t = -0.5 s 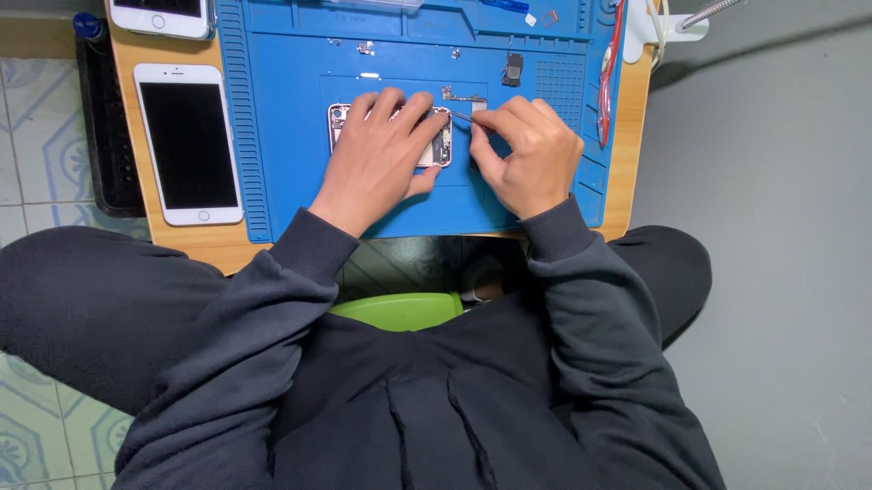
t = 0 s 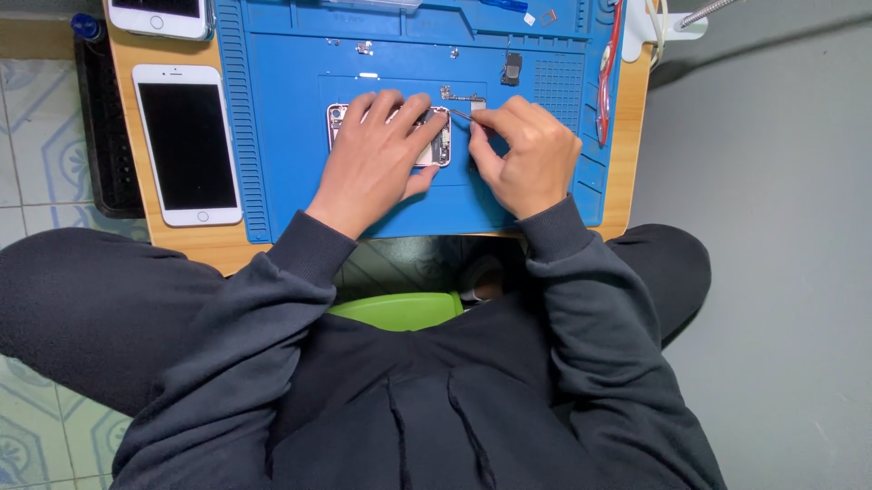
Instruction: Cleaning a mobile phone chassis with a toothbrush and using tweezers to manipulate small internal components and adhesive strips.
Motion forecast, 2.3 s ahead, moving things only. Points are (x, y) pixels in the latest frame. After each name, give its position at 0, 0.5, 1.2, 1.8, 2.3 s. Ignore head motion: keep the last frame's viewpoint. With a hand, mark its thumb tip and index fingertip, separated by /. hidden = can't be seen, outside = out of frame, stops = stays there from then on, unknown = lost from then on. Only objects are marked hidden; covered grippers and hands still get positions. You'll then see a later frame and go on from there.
curved metal tweezers: (480, 125) (509, 129) (570, 120) (606, 106) (542, 132)
left hand: (428, 162)/(435, 108) (425, 162)/(434, 111) (428, 157)/(434, 106) (420, 156)/(418, 114) (368, 124)/(366, 129)
right hand: (481, 123)/(478, 117) (491, 120)/(492, 115) (582, 104)/(584, 86) (581, 98)/(581, 81) (515, 131)/(517, 126)

